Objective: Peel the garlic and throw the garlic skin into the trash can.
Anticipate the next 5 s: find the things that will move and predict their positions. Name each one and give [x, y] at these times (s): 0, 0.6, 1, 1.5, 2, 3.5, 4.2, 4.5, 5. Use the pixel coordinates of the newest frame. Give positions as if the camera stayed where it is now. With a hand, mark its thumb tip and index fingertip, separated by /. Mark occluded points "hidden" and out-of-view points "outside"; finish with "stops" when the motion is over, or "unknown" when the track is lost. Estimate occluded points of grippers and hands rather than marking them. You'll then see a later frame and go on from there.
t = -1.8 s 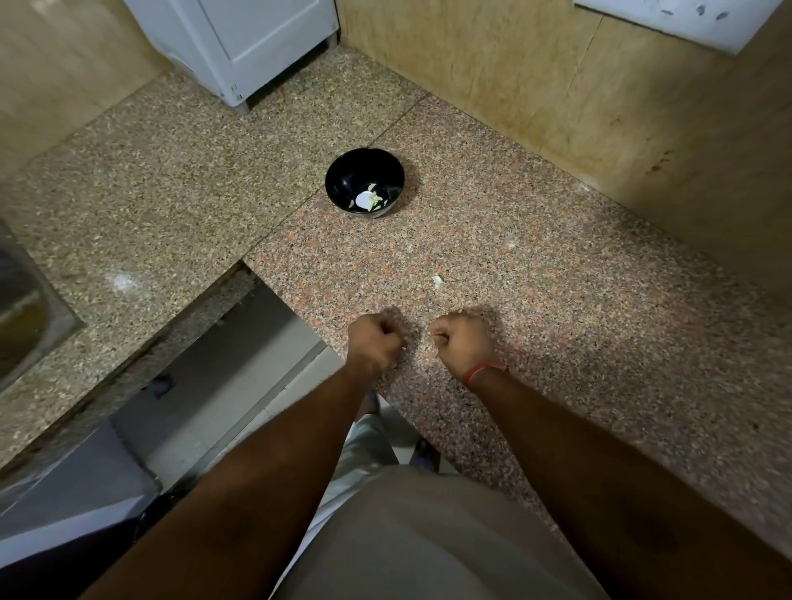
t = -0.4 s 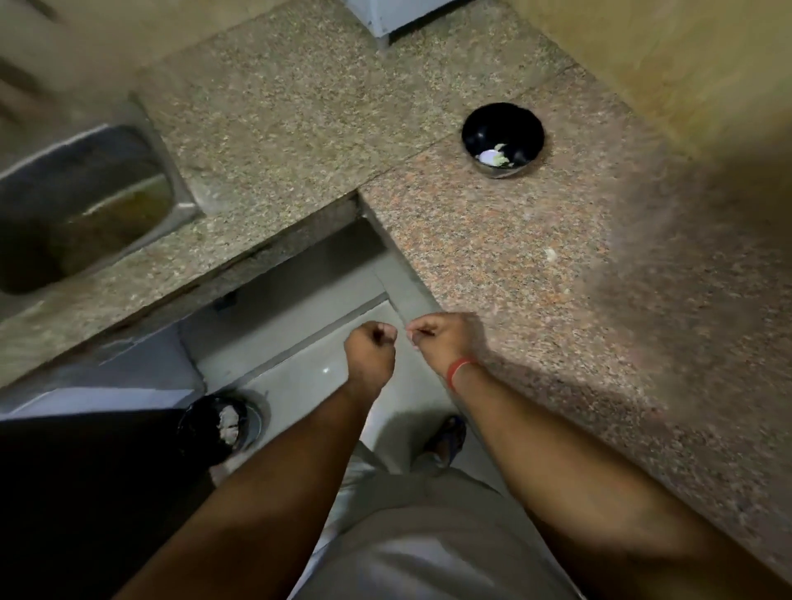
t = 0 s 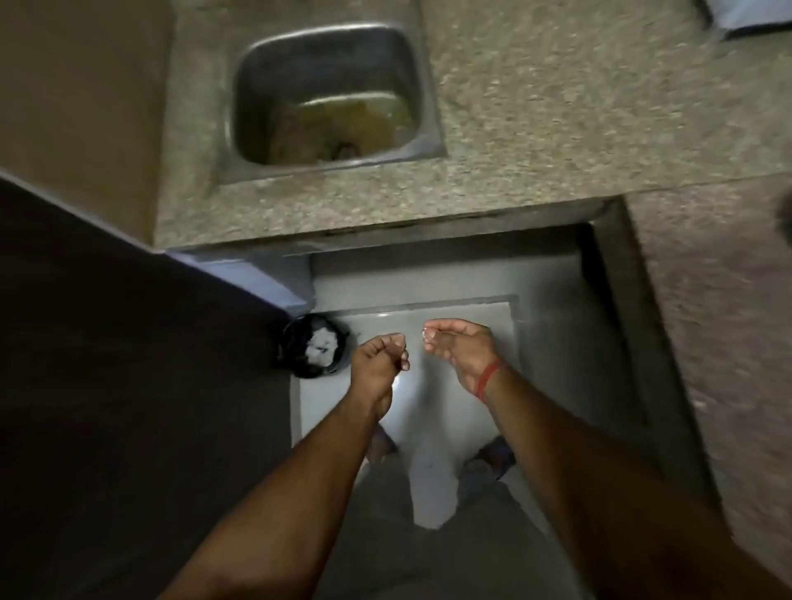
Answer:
bits of garlic skin: [398, 350] [295, 343] hidden hidden hidden hidden hidden hidden hidden
left hand: [403, 346]/[407, 347] [299, 353]/[303, 346] [281, 356]/[293, 350] [300, 347]/[305, 344] [341, 338]/[336, 322] [788, 396]/outside [768, 294]/[775, 269] outside/[788, 306] outside
right hand: [425, 339]/[427, 331] [303, 345]/[297, 340] [304, 364]/[298, 352] [318, 358]/[315, 348] [351, 328]/[353, 306] outside outside outside outside

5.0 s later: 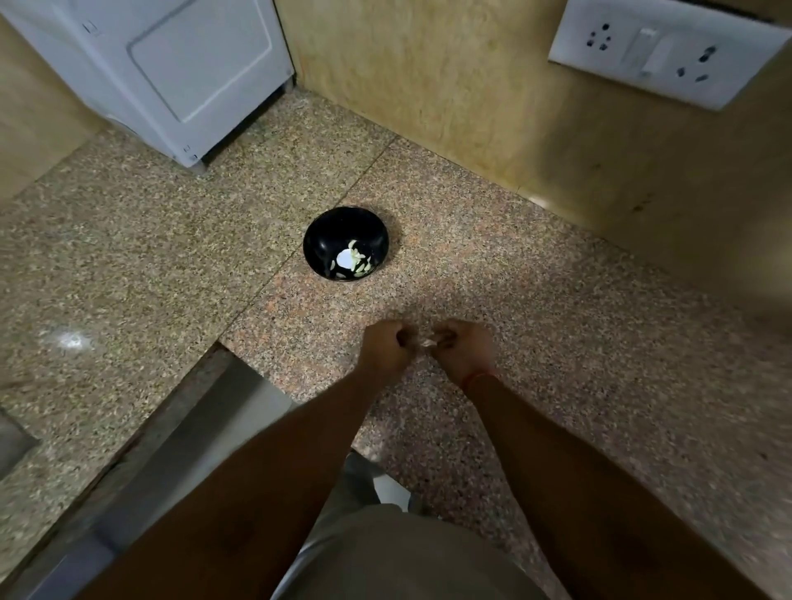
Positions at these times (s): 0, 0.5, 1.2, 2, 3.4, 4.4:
unpeeled garlic piece: [428, 343] [409, 355] [402, 358] [404, 350] stops
small garlic clove: hidden hidden hidden hidden [403, 392] [397, 408]
left hand: [414, 342]/[413, 339] [408, 362]/[409, 358] [409, 371]/[399, 356] [412, 360]/[404, 349] [400, 394]/[398, 390] [391, 418]/[393, 416]
right hand: [435, 349]/[433, 333] [415, 362]/[416, 356] [412, 363]/[409, 373] [417, 356]/[408, 354] [409, 396]/[407, 403] [403, 416]/[399, 405]

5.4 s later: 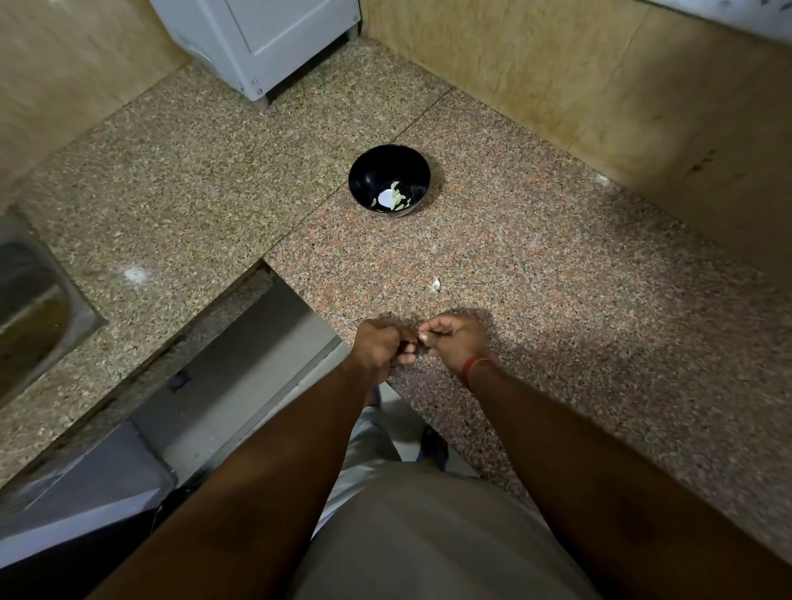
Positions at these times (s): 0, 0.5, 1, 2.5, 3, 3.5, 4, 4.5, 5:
small garlic clove: [418, 335] [419, 325] [425, 315] [418, 303] [413, 299] stops
left hand: [412, 342]/[414, 346] [414, 336]/[415, 342] [415, 322]/[413, 329] [413, 309]/[412, 319] [409, 307]/[409, 314] [412, 302]/[413, 311] [413, 302]/[416, 309] [413, 303]/[412, 315] [413, 299]/[412, 316]
right hand: [425, 340]/[422, 333] [423, 337]/[421, 323] [427, 322]/[428, 310] [428, 312]/[420, 303] [420, 309]/[415, 297] stops

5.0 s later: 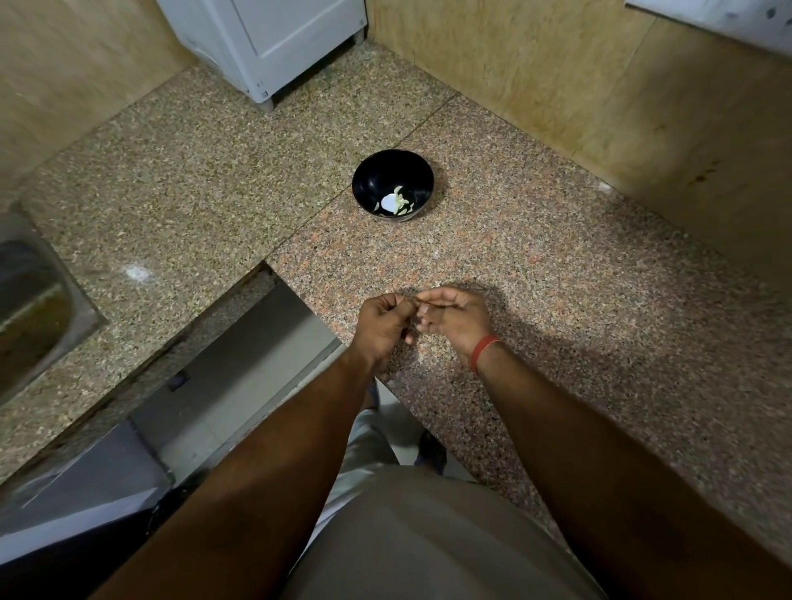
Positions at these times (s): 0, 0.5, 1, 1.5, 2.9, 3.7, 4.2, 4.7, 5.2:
small garlic clove: [417, 301] [418, 300] [413, 294] [419, 297] [411, 292] [408, 280] [433, 294] stops
bits of garlic skin: hidden hidden hidden hidden [386, 311] [373, 322] [372, 332] [366, 343] [357, 355]
left hand: [415, 305]/[413, 322] [413, 308]/[414, 318] [411, 301]/[420, 313] [408, 299]/[411, 316] [397, 304]/[395, 305] [379, 325]/[382, 327] [381, 335]/[387, 338] [373, 346]/[380, 346] [366, 358]/[372, 363]
right hand: [420, 314]/[420, 302] [420, 309]/[419, 303] [417, 307]/[415, 296] [421, 307]/[421, 297] [411, 300]/[412, 291] [413, 285]/[405, 280] [441, 328]/[424, 304] [417, 338]/[410, 315] [408, 351]/[400, 348]

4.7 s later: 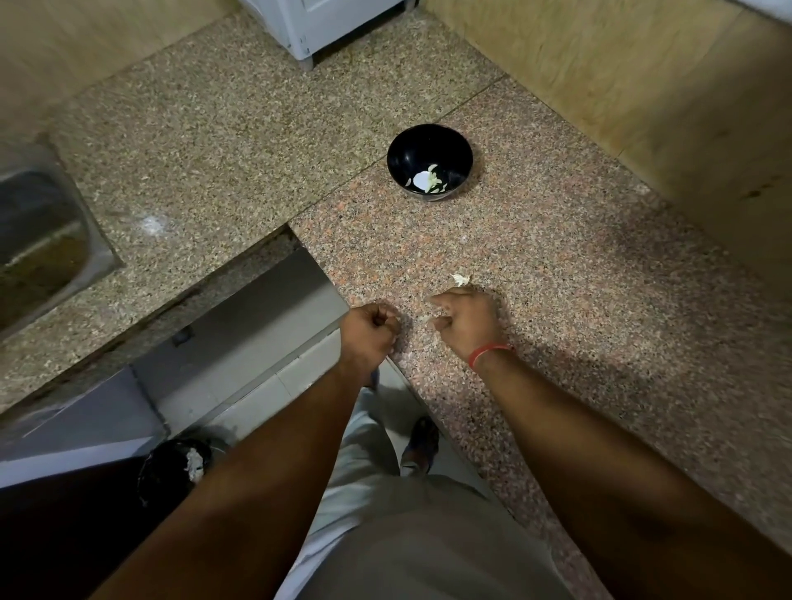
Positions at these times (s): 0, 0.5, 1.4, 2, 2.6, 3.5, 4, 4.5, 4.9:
bits of garlic skin: [382, 320] [372, 331] [72, 539] [143, 505] hidden hidden hidden hidden hidden
left hand: [390, 324]/[397, 325] [381, 335]/[387, 341] [76, 537]/[78, 535] [148, 510]/[149, 499] [153, 503]/[157, 490] [145, 503]/[149, 494] [103, 497]/[115, 485] [139, 423]/[142, 387] [336, 324]/[333, 290]
right hand: [435, 322]/[431, 297] [425, 334]/[416, 330] [84, 506]/[83, 496] [149, 498]/[133, 504] [171, 486]/[162, 478] [160, 502]/[144, 499] [118, 481]/[116, 461] [164, 411]/[165, 372] [351, 321]/[345, 280]

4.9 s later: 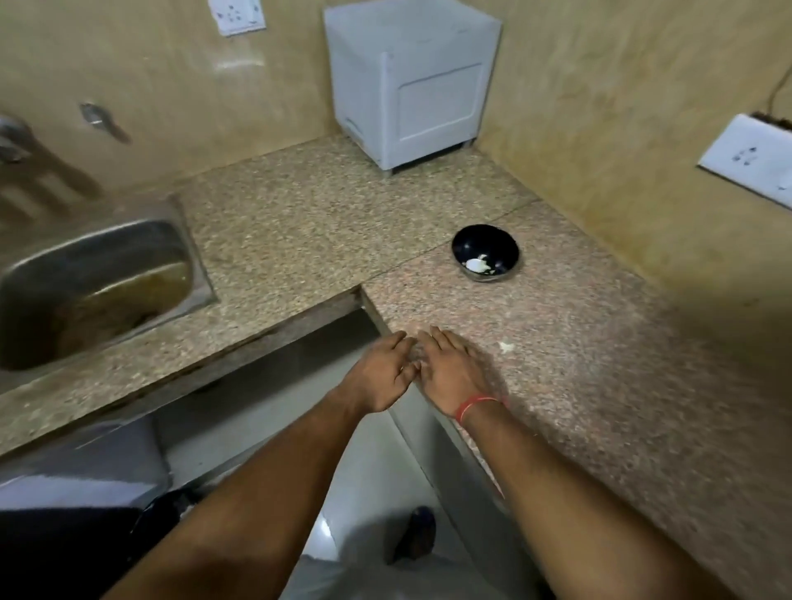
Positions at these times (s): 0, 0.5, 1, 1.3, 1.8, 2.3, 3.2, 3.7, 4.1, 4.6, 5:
small garlic clove: hidden hidden hidden hidden [477, 274] [491, 252] hidden hidden hidden hidden hidden
left hand: [416, 362]/[412, 336] [442, 357]/[442, 324] [448, 320]/[462, 292] [445, 312]/[459, 291] [449, 311]/[460, 282] [456, 315]/[461, 279] [487, 347]/[494, 341] [504, 359]/[506, 353] [505, 357]/[506, 352] stops
right hand: [426, 363]/[422, 329] [493, 343]/[484, 328] [482, 318]/[478, 323] [486, 322]/[479, 318] [481, 274]/[477, 281] [492, 262]/[491, 252] [514, 355]/[504, 349] [509, 369]/[513, 357] [512, 360]/[513, 355] stops

